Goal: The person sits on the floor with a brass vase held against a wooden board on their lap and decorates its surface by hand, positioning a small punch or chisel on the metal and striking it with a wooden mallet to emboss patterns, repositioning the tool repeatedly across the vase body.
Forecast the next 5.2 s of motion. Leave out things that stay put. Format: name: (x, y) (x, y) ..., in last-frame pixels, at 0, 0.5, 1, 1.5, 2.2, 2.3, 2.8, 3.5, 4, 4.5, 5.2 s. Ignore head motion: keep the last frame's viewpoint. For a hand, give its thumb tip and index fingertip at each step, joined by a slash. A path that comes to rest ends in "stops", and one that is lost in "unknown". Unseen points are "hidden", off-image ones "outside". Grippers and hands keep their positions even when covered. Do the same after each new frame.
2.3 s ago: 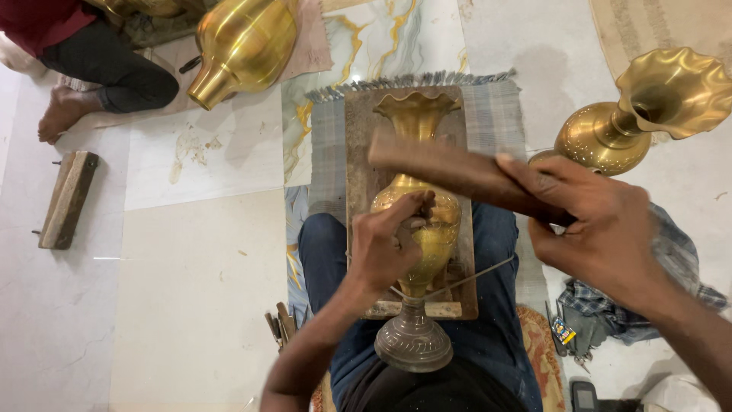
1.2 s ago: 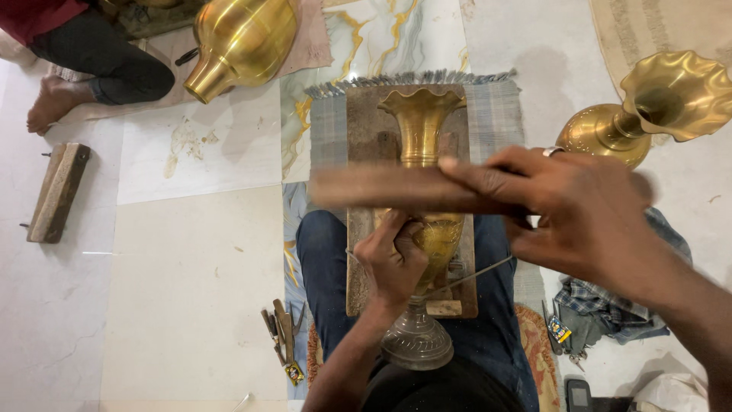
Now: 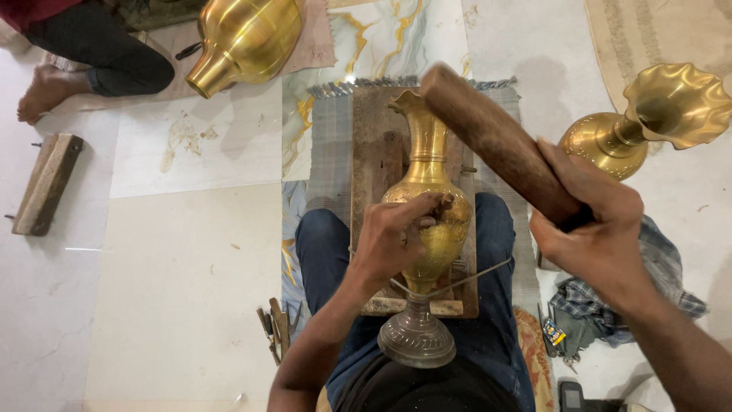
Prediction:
wooden mallet stick: (526, 166) (488, 197) (518, 293) (568, 319) (545, 338) (555, 342) (568, 323) (550, 201) (537, 211) (555, 262) (576, 339)
small metal chisel: (441, 205) (380, 198) (464, 200) (479, 236) (476, 257) (474, 255) (470, 235) (446, 193) (460, 195) (463, 220) (466, 246)
left hand: (417, 233)/(438, 198) (392, 208)/(385, 186) (436, 209)/(479, 192) (458, 225)/(491, 233) (456, 240)/(464, 252) (451, 232)/(467, 251) (444, 225)/(458, 229) (425, 209)/(454, 185) (425, 205)/(459, 182) (441, 217)/(478, 214) (442, 230)/(474, 247)
right hand: (534, 202)/(536, 126) (475, 229)/(481, 166) (497, 320)/(527, 280) (535, 329)/(565, 301) (536, 338)/(560, 327) (528, 336)/(562, 324) (548, 333)/(568, 308) (564, 238)/(557, 167) (533, 254)/(546, 196) (564, 293)/(596, 252) (547, 332)/(579, 309)

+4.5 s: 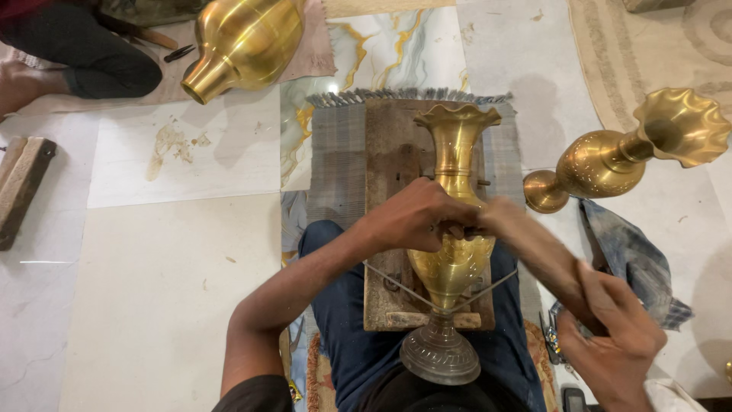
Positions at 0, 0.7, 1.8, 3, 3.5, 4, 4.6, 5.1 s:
wooden mallet stick: (560, 272) (580, 346) (613, 248) (584, 189) (566, 260) (609, 350) (596, 245) (528, 170)
small metal chisel: (471, 231) (477, 258) (462, 224) (457, 209) (462, 232) (475, 253) (465, 227) (431, 213)
left hand: (449, 228)/(487, 226) (451, 241)/(486, 259) (441, 231)/(469, 215) (440, 220)/(461, 202) (441, 233)/(480, 220) (445, 238)/(494, 251) (436, 233)/(468, 220) (421, 223)/(431, 205)
right hand: (570, 302)/(600, 262) (552, 340)/(582, 317) (597, 287)/(610, 223) (558, 237)/(569, 167) (579, 290)/(591, 242) (586, 350)/(585, 329) (600, 295)/(591, 225) (567, 210)/(509, 152)

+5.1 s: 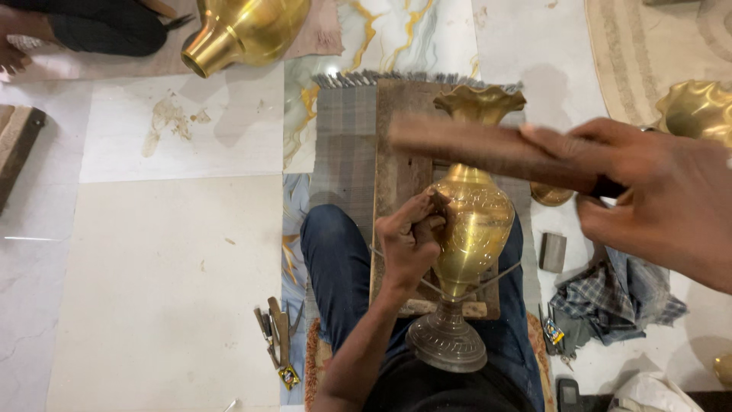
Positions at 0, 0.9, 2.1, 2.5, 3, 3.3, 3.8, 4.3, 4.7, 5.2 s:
wooden mallet stick: (543, 160) (567, 160) (622, 286) (577, 207) (512, 163) (526, 164) (524, 166) (542, 221) (559, 284) (560, 208)
small metal chisel: (438, 201) (452, 201) (478, 238) (452, 213) (422, 213) (438, 210) (447, 208) (459, 232) (457, 229) (456, 224)
left hand: (428, 210)/(439, 193) (448, 207)/(462, 197) (444, 230)/(485, 231) (442, 221)/(458, 206) (427, 227)/(436, 208) (436, 216)/(448, 203) (438, 216)/(451, 202) (447, 240)/(467, 219) (454, 248)/(487, 237) (446, 231)/(462, 218)
right hand: (581, 202)/(525, 141) (570, 206)/(562, 133) (602, 302)/(618, 260) (620, 253)/(566, 187) (552, 188)/(480, 136) (556, 193)/(492, 135) (559, 211)/(509, 155) (574, 259)/(544, 194) (582, 294)/(591, 257) (598, 257)/(565, 177)

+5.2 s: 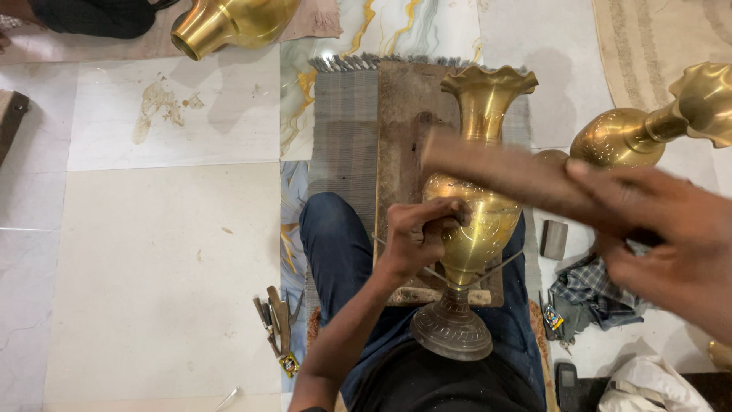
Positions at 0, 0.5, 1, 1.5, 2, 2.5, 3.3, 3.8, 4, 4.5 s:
wooden mallet stick: (566, 195) (511, 167) (540, 191) (561, 264) (562, 233) (544, 199) (548, 242) (591, 315) (569, 330) (580, 261)
small metal chisel: (459, 212) (440, 209) (450, 217) (444, 220) (438, 223) (432, 226) (464, 244) (486, 257) (489, 273) (460, 234)
left hand: (449, 219)/(466, 206) (444, 212)/(453, 208) (443, 225)/(459, 210) (449, 243)/(464, 233) (441, 233)/(459, 222) (435, 225)/(439, 210) (443, 244)/(458, 235) (462, 254)/(492, 248) (462, 259)/(501, 267) (460, 246)/(468, 229)
right hand: (604, 244)/(573, 163) (543, 202)/(478, 148) (562, 229)/(525, 167) (571, 275)/(583, 245) (596, 267)/(570, 207) (554, 220)/(488, 179) (572, 272)/(547, 221) (577, 333)/(588, 298) (563, 327)/(579, 308) (574, 285)/(596, 239)

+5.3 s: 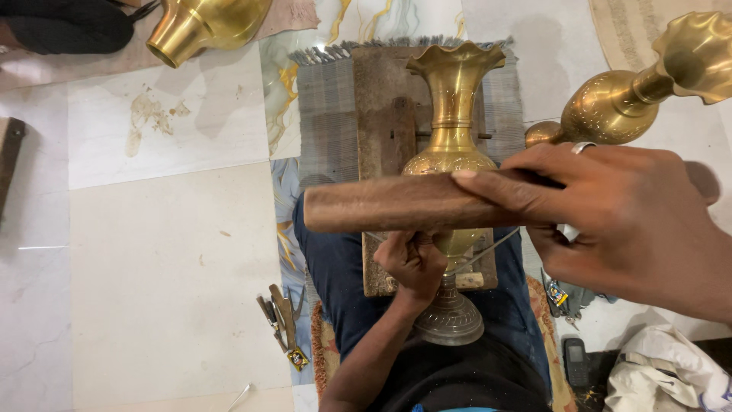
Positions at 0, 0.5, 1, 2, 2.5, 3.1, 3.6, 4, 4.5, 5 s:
wooden mallet stick: (503, 197) (523, 203) (529, 229) (542, 216) (504, 219) (542, 239) (517, 237) (482, 236) (542, 231) (537, 275)
left hand: (423, 226)/(426, 212) (415, 225)/(425, 220) (418, 232)/(425, 227) (411, 229)/(404, 217) (421, 233)/(423, 223) (413, 246)/(425, 226) (428, 246)/(415, 232) (422, 233)/(426, 227) (417, 247)/(433, 227) (453, 256)/(461, 224)
right hand: (543, 217)/(462, 176) (543, 226)/(474, 185) (547, 250)/(526, 210) (506, 239)/(437, 212) (531, 242)/(484, 199) (541, 253)/(517, 220) (516, 254)/(462, 229) (508, 251)/(455, 225) (547, 250)/(530, 213) (549, 296)/(573, 265)

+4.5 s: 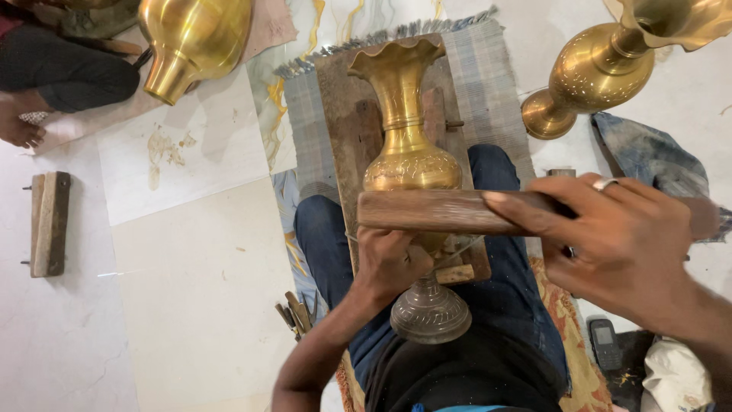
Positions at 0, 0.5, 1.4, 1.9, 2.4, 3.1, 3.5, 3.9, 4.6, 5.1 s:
wooden mallet stick: (532, 214) (539, 260) (537, 289) (516, 271) (484, 230) (521, 204) (527, 230) (522, 263) (502, 268) (504, 276)
small metal chisel: hidden hidden (463, 239) (422, 197) (414, 219) (417, 219) (455, 212) (456, 223) (464, 227) (459, 232)
left hand: (412, 244)/(424, 221) (448, 249)/(450, 215) (428, 237)/(467, 234) (406, 199)/(431, 184) (403, 234)/(413, 200) (410, 247)/(419, 211) (416, 241)/(452, 201) (429, 241)/(461, 219) (428, 224)/(485, 214) (422, 228)/(475, 219)
right hand: (543, 233)/(515, 197) (555, 280)/(573, 246) (505, 278)/(535, 256) (498, 284)/(532, 246) (499, 265)/(509, 217) (544, 227)/(533, 168) (541, 270)/(543, 217) (532, 291)/(552, 257) (485, 288)/(509, 247) (493, 286)/(513, 264)

